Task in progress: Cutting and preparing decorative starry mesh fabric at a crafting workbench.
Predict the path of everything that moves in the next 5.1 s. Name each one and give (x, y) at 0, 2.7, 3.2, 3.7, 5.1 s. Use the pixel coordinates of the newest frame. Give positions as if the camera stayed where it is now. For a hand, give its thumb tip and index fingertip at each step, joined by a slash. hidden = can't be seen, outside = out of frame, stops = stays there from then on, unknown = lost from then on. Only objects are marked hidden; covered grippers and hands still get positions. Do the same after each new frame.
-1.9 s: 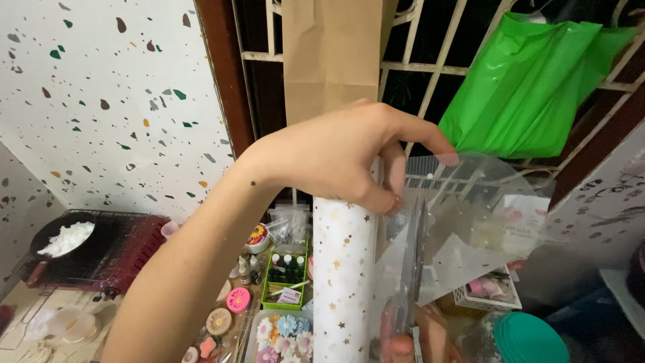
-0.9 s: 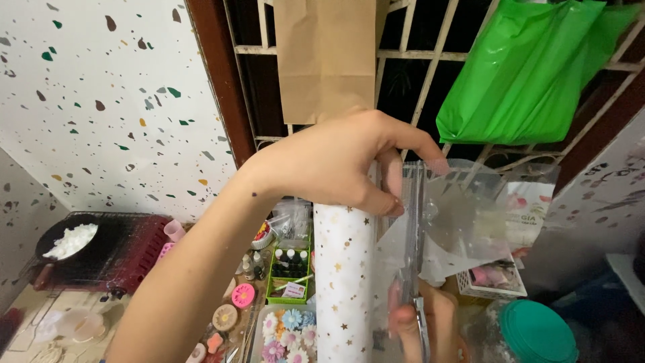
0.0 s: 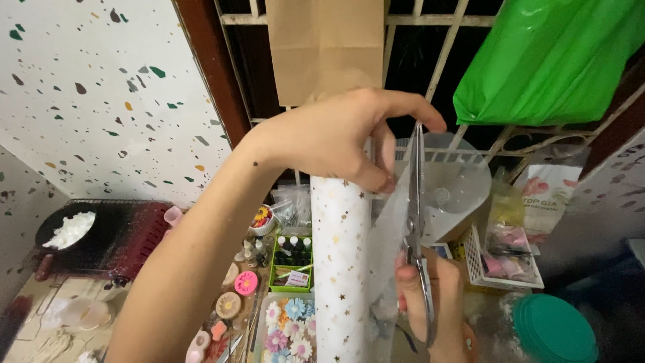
roll of white starry mesh: (341, 267) outside stops
cut piece of starry mesh: (398, 237) (368, 240) (361, 217) (346, 274) (427, 247)
silver metal scissors: (416, 234) (545, 314) stops
left hand: (384, 192)/(440, 135) (383, 280)/(375, 246) (323, 222)/(319, 217) (337, 278)/(340, 276) (350, 258)/(367, 242)

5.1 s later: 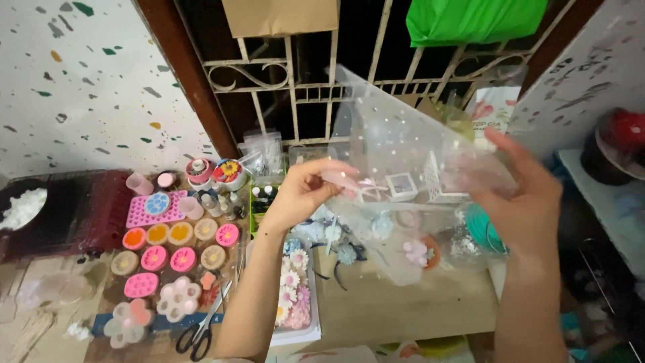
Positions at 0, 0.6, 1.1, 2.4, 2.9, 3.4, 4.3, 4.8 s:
cut piece of starry mesh: (408, 166) (486, 180) (533, 219) (364, 246) (369, 274) (370, 245) (383, 247) (383, 262)
left hand: (338, 190)/(353, 171) (365, 213)/(367, 200) (367, 241)/(370, 237) (345, 211)/(390, 217) (374, 249)/(399, 261) (314, 209)/(358, 218) (337, 237)/(339, 236) (342, 250)/(338, 244)
right hand: (467, 178)/(487, 132) (584, 144)/(554, 139) outside (360, 304)/(369, 284) (386, 256)/(385, 231) (422, 238)/(422, 224) (449, 256)/(451, 250) (454, 259)/(454, 261)

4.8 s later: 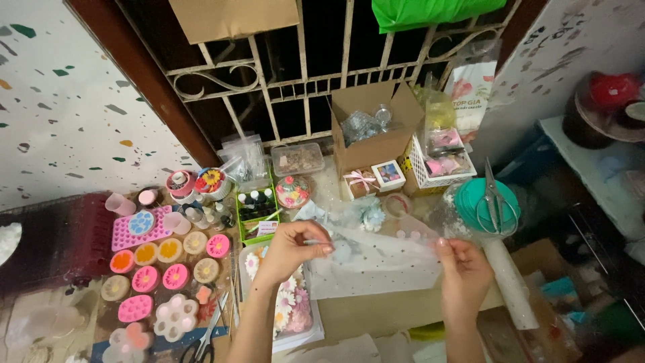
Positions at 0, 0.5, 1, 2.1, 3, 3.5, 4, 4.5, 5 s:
cut piece of starry mesh: (373, 254) (373, 263) (367, 259) (366, 242) (345, 250) (360, 289) (359, 289) (351, 256) (350, 248)
left hand: (329, 248)/(325, 242) (327, 237)/(303, 249) (321, 223)/(303, 227) (324, 247)/(331, 216) (344, 250)/(357, 210) (332, 246)/(361, 216) (343, 252)/(364, 225) (300, 222)/(311, 193) (295, 221)/(305, 191)
right hand: (442, 242)/(442, 244) (437, 252)/(456, 253) (427, 255)/(409, 247) (430, 242)/(438, 232) (358, 268)/(366, 257) (382, 267)/(381, 258) (368, 261)/(370, 254) (429, 260)/(416, 240) (420, 246)/(417, 238)

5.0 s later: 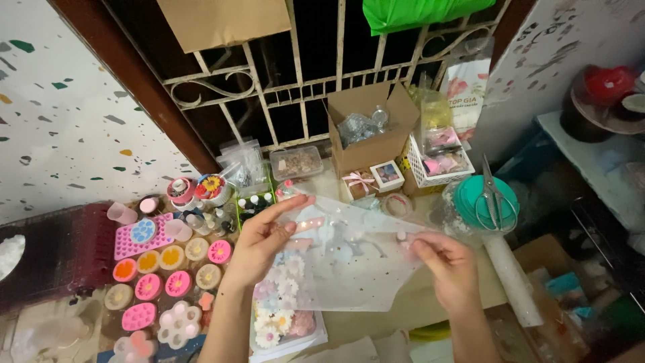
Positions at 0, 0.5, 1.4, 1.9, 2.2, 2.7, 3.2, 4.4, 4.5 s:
cut piece of starry mesh: (348, 252) (348, 255) (360, 240) (386, 256) (398, 259) (376, 224) (369, 214) (373, 219) (372, 219)
left hand: (292, 226)/(301, 196) (288, 225)/(292, 199) (299, 223)/(298, 204) (302, 236)/(309, 219) (376, 232)/(390, 214) (335, 194)/(343, 188) (326, 206)/(324, 203) (329, 210)/(316, 204) (327, 209)/(317, 205)
right hand: (418, 247)/(415, 240) (410, 251)/(415, 230) (431, 241)/(439, 217) (457, 210)/(460, 198) (422, 194)/(422, 183) (459, 221)/(413, 199) (413, 210)/(410, 205) (414, 221)/(416, 212) (415, 220)/(419, 210)

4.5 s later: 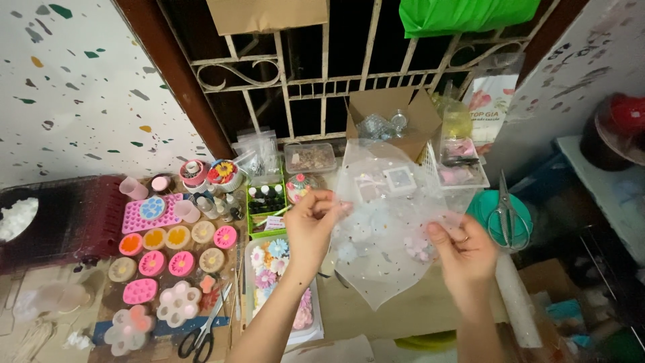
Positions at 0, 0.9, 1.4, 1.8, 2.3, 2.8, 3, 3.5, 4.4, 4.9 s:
cut piece of starry mesh: (389, 222) (393, 242) (384, 242) (373, 232) (366, 230) (371, 220) (372, 238) (375, 215) (370, 202) (369, 202)
left hand: (346, 206)/(335, 202) (351, 222)/(344, 198) (347, 213)/(342, 204) (356, 225)/(348, 210) (260, 197)/(305, 206) (311, 215)/(284, 169) (316, 219)/(300, 170) (311, 218)/(299, 217) (305, 203)/(282, 206) (301, 183)/(296, 182)
right hand: (433, 227)/(437, 217) (432, 232)/(460, 215) (442, 228)/(477, 200) (387, 212)/(409, 181) (431, 198)/(429, 205) (432, 222)/(467, 179) (441, 222)/(451, 196) (456, 226)/(458, 225) (457, 202)/(472, 203) (461, 191)/(479, 194)

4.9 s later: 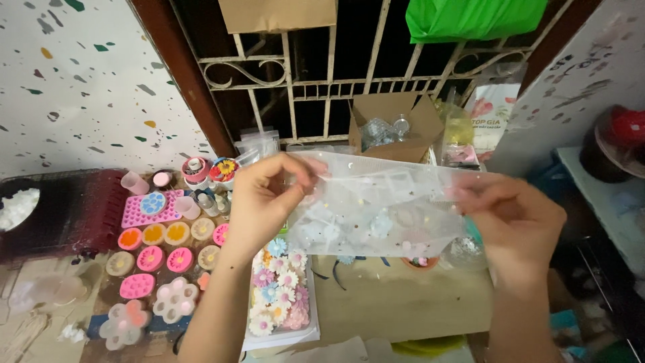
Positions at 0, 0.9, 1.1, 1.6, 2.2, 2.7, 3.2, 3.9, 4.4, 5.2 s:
cut piece of starry mesh: (375, 205) (376, 212) (376, 213) (382, 220) (404, 267) (392, 228) (363, 217) (369, 223) (359, 212) (376, 216)
left hand: (308, 183)/(304, 183) (305, 183)/(308, 166) (304, 184)/(301, 170) (301, 188)/(295, 178) (339, 233)/(363, 200) (358, 208)/(362, 208) (325, 200)/(330, 199) (323, 205)/(330, 202) (321, 196)/(306, 164) (343, 233)/(352, 187)
right hand: (466, 198)/(484, 201) (466, 200)/(474, 187) (467, 202)/(478, 189) (477, 205)/(488, 201) (453, 180)/(451, 173) (520, 170)/(441, 153) (399, 251)/(441, 196) (425, 239)/(428, 241) (408, 270)/(421, 248) (388, 278)/(401, 237)

